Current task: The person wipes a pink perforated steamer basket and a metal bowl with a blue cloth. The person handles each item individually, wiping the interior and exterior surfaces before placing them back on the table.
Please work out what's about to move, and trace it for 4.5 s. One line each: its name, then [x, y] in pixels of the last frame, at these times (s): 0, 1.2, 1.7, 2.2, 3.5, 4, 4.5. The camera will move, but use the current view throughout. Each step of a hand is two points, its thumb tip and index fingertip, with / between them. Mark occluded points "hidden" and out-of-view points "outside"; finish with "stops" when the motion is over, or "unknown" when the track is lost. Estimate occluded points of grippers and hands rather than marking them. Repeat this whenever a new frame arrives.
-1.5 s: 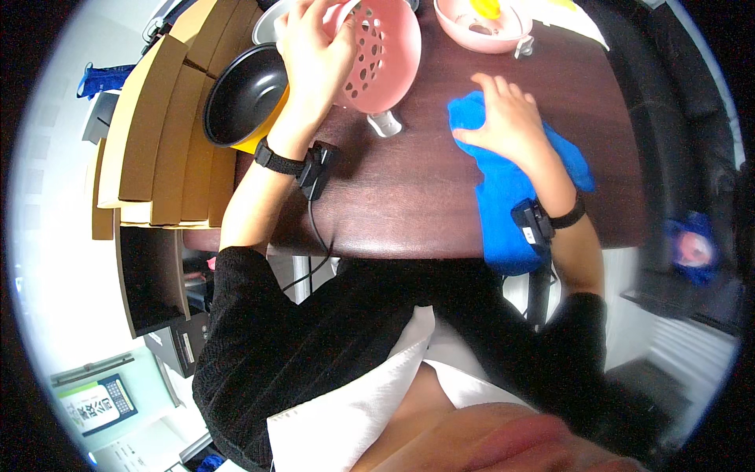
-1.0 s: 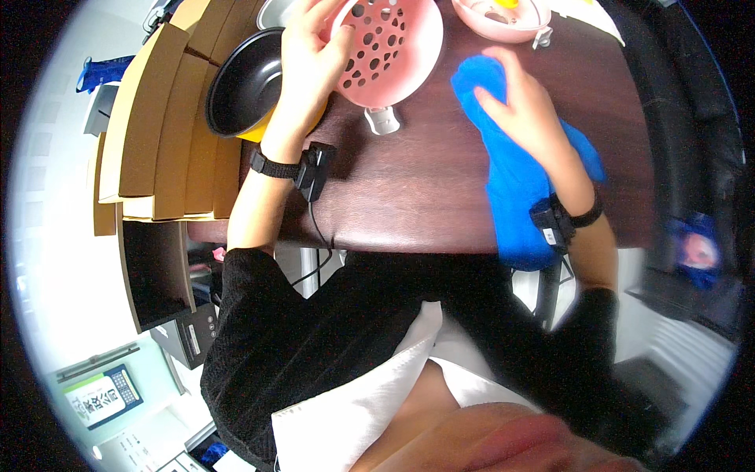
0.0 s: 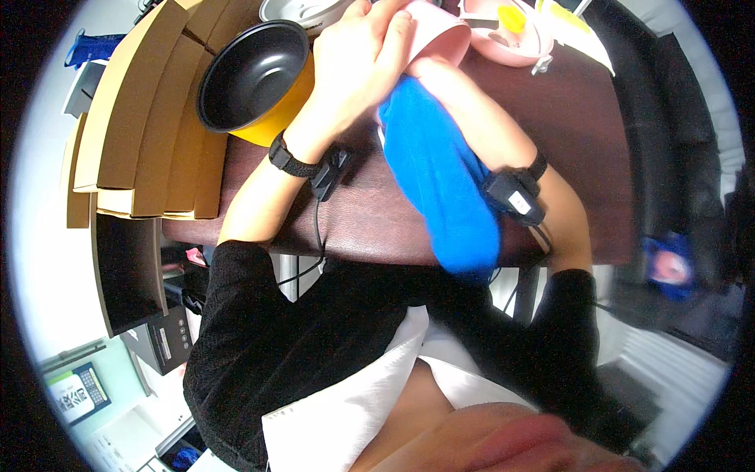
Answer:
pink perforated steamer basket: [427, 38] [421, 40] [423, 38] [417, 48] [288, 2] [232, 53] outside
blue cloth: [436, 177] [427, 187] [439, 178] [440, 177] [495, 182] stops
left hand: [412, 18]/outside [405, 18]/outside [435, 25]/outside [450, 40]/outside outside [160, 72]/[196, 54] outside
right hand: [387, 87]/[384, 75] [375, 102]/[385, 90] [420, 65]/[424, 61] [412, 39]/[398, 28] [522, 89]/[529, 85] stops

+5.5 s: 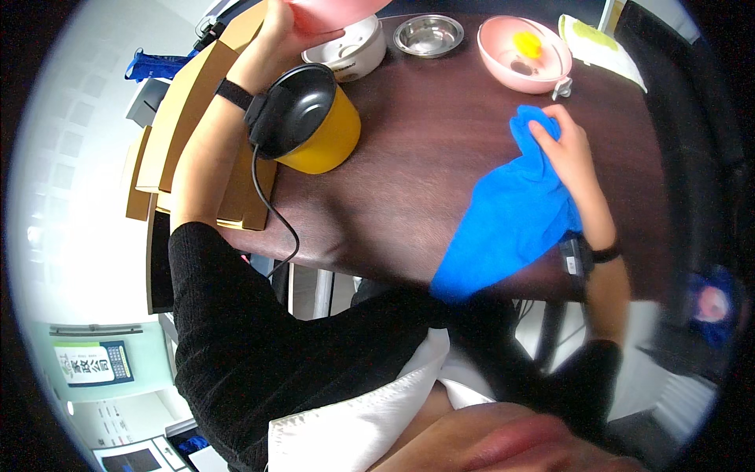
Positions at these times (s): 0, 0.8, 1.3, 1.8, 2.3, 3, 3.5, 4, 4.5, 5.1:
pink perforated steamer basket: [336, 9] [434, 21] [435, 31] [433, 42] stops
blue cloth: [512, 212] [507, 213] [506, 214] [503, 214] [505, 215] [499, 222] [491, 185] [442, 206] [427, 212] [462, 195]
shallow metal bowl: [428, 35] [428, 35] [428, 35] [428, 35] [427, 60] [378, 134] [297, 125] [330, 104] [338, 108] [337, 125]
left hand: outside outside outside/[410, 7] [388, 36]/[380, 44] [401, 40]/[390, 39] [379, 63]/[386, 49] [375, 85]/[392, 73] [362, 97]/[372, 75] [348, 97]/[372, 79] [365, 93]/[394, 94]
right hand: [532, 123]/[542, 119] [526, 125]/[537, 118] [526, 125]/[537, 118] [521, 125]/[531, 118] [519, 131]/[534, 119] [516, 165]/[525, 123] [485, 115]/[472, 68] [391, 152]/[384, 123] [401, 159]/[385, 128] [432, 129]/[418, 106]

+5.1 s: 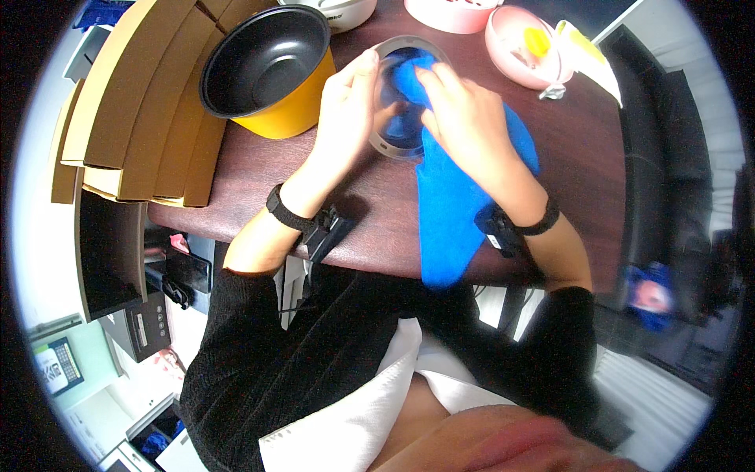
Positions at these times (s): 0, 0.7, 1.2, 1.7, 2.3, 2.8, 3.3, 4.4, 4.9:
blue cloth: [454, 183] [430, 175] [437, 194] [445, 194] [444, 202] [446, 197] [459, 195] [480, 197] [497, 149]
shallow metal bowl: [403, 94] [415, 59] [398, 73] [397, 78] [391, 80] [392, 71] [371, 67] stops
left hand: [370, 51]/[397, 58] [412, 89]/[423, 53] [360, 55]/[374, 38] [353, 52]/[370, 43] [346, 49]/[366, 43] [334, 48]/[352, 38] [328, 42]/[340, 17] [327, 87]/[331, 28] [283, 80]/[305, 42]
right hand: [430, 105]/[422, 77] [440, 70]/[429, 66] [437, 121]/[422, 87] [405, 124]/[394, 89] [408, 149]/[395, 117] [409, 143]/[390, 97] [450, 146]/[422, 101] [475, 157]/[434, 135] [503, 73]/[477, 31]

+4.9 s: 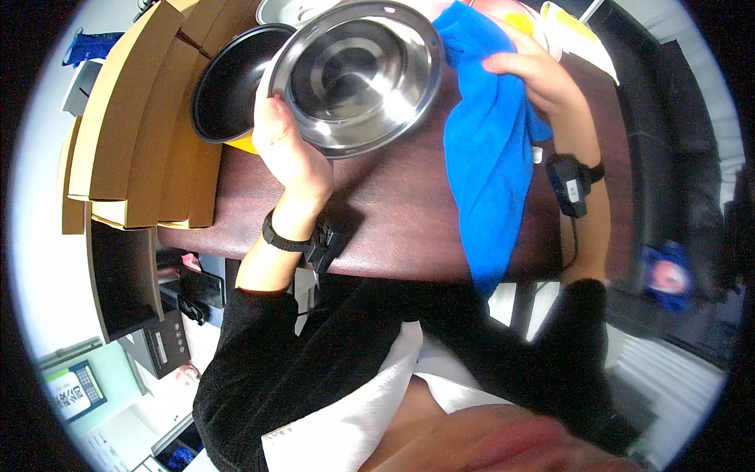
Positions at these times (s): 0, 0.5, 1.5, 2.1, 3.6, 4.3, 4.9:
blue cloth: [488, 144] [494, 157] [481, 163] [440, 192] [462, 165] [483, 160] [488, 194]
shallow metal bowl: [356, 79] [380, 88] [359, 83] [317, 71] [381, 94] [389, 88] [412, 129]
left hand: [262, 103]/[282, 61] [300, 69]/[321, 49] [268, 66]/[302, 49] [224, 99]/[259, 67] [323, 85]/[348, 57] [414, 113]/[400, 55] [436, 163]/[422, 102]
right hand: [485, 65]/[455, 25] [493, 78]/[459, 49] [473, 96]/[443, 77] [409, 128]/[395, 117] [436, 80]/[439, 37] [507, 81]/[483, 42] [456, 145]/[439, 126]

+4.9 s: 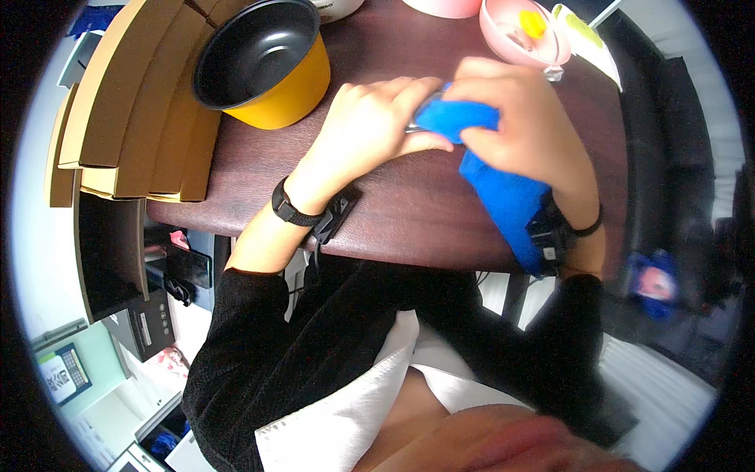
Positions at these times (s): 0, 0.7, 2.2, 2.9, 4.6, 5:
blue cloth: [498, 177] [501, 178] [517, 173] [525, 141] [515, 161] [522, 154]
shallow metal bowl: [422, 109] hidden [452, 91] [427, 14] [456, 42] [450, 44]
left hand: [445, 144]/[435, 83] [463, 121]/[436, 83] [427, 75]/[441, 55] [402, 9]/outside [465, 53]/[481, 26] [470, 59]/[484, 6]
right hand: [469, 126]/[453, 107] [474, 106]/[464, 90] [496, 92]/[491, 68] [522, 46]/[517, 23] [500, 78]/[504, 34] [516, 68]/[512, 24]

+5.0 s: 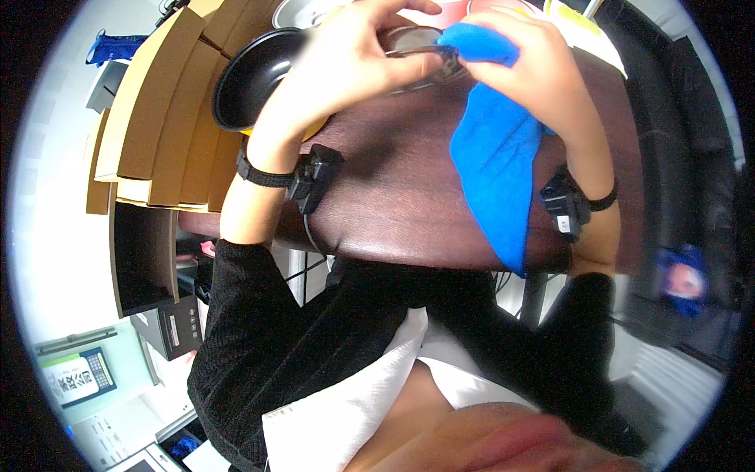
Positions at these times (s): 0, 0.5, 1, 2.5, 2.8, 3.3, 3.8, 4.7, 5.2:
blue cloth: [495, 144] [492, 141] [499, 150] [485, 149] [479, 160] [472, 144] [476, 149] [486, 142] [464, 166]
shallow metal bowl: [415, 53] [387, 45] [434, 53] [384, 50] [415, 50] [371, 67] [381, 48] [373, 42] [400, 60]
left hand: [434, 63]/[442, 12] [339, 34]/[339, 12] [400, 43]/[421, 16] [357, 17]/[387, 13] [464, 51]/[436, 32] [234, 9]/[356, 4] outside/[353, 10] [290, 13]/[337, 10] [376, 32]/[381, 23]
right hand: [478, 63]/[464, 23] [473, 59]/[472, 20] [488, 66]/[479, 23] [463, 69]/[460, 27] [464, 78]/[455, 36] [450, 51]/[457, 12] [462, 68]/[466, 25] [476, 40]/[475, 2] [429, 75]/[427, 63]

